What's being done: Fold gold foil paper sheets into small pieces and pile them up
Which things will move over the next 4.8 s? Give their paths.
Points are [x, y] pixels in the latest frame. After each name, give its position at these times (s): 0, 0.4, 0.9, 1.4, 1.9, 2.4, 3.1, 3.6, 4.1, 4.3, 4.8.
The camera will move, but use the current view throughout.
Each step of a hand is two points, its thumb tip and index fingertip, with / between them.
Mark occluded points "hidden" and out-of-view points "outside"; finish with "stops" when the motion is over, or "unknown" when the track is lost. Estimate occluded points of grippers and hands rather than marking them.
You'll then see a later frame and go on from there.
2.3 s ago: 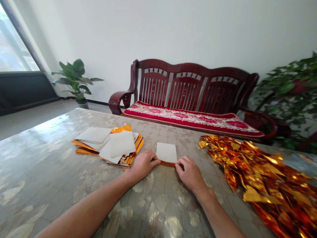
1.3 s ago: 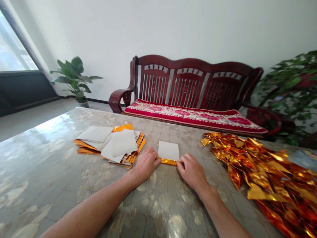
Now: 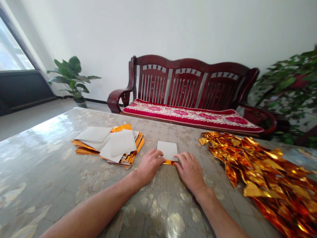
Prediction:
left hand: [162, 162]/[166, 163] [163, 168]/[165, 167] [157, 169]/[159, 169] [164, 175]/[165, 175] [166, 177]/[169, 177] [170, 169]/[174, 156] [164, 162]/[165, 162] [163, 161]/[162, 165] [161, 157]/[158, 161] stops
right hand: [177, 161]/[174, 157] [172, 167]/[165, 163] [183, 167]/[174, 167] [181, 159]/[181, 160] [177, 159]/[180, 153] [180, 161]/[179, 153] [175, 162]/[174, 164] [174, 165]/[172, 166] [175, 160]/[174, 161] stops

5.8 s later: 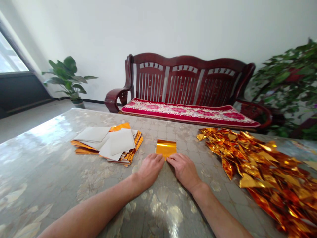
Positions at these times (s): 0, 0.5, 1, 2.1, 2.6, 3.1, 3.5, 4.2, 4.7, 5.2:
left hand: [161, 164]/[164, 164] [162, 158]/[163, 158] [158, 158]/[162, 157] [162, 159]/[159, 163] [161, 157]/[156, 159] [160, 156]/[155, 159] [161, 157]/[155, 159] [163, 166]/[164, 165] [154, 168]/[157, 166] [163, 166]/[161, 169]
right hand: [171, 162]/[166, 160] [172, 158]/[170, 156] [170, 159]/[168, 152] [171, 160]/[171, 165] [172, 159]/[172, 162] [171, 159]/[171, 161] [171, 159]/[171, 160] [169, 159]/[172, 154] [177, 159]/[177, 153] [175, 157]/[172, 155]

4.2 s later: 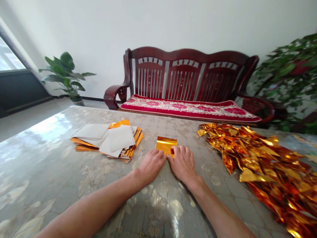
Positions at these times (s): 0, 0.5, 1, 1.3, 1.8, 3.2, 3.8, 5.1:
gold foil sheet with white backing: [166, 147] [165, 148] [163, 147] [163, 149] [165, 153] [164, 154] [164, 155] [166, 147]
left hand: [163, 162]/[164, 161] [154, 164]/[157, 162] [163, 162]/[161, 165] [165, 163]/[162, 166] [169, 168]/[167, 170] [170, 167]/[167, 168] [169, 167]/[168, 167] [156, 150]/[160, 151]
right hand: [169, 155]/[172, 150] [177, 155]/[177, 149] [175, 153]/[172, 151] [175, 152]/[174, 153] [175, 153]/[175, 143] [176, 152]/[177, 139] [176, 149]/[181, 138] [178, 152]/[173, 153]

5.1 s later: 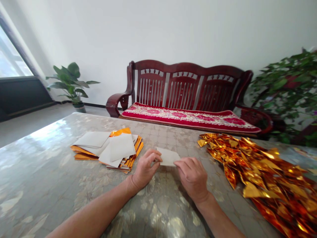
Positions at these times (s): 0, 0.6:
left hand: [157, 161]/[161, 161] [164, 170]/[161, 174]
right hand: [179, 163]/[174, 164] [173, 171]/[172, 172]

